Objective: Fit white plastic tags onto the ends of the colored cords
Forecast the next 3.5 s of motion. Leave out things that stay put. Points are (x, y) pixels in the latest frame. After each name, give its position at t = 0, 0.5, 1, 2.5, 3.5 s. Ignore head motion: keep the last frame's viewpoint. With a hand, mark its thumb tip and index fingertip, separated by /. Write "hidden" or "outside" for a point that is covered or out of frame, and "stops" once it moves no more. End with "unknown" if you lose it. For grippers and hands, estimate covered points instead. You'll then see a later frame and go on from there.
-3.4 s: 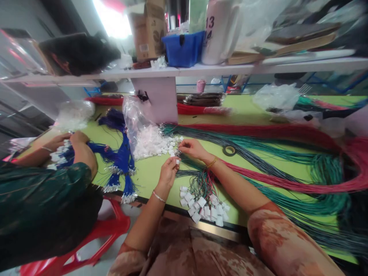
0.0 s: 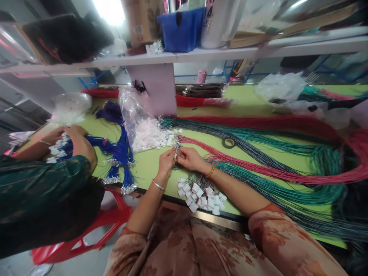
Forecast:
thin red cord: hidden (182, 143) (184, 145) (180, 150) hidden
left hand: (174, 147)/(175, 155) (176, 148)/(176, 156) (175, 150)/(174, 148) (176, 150)/(173, 151) (176, 150)/(174, 152)
right hand: (179, 158)/(182, 160) (183, 150)/(184, 153) (187, 146)/(187, 147) (183, 154)/(183, 155) (193, 140)/(194, 143)

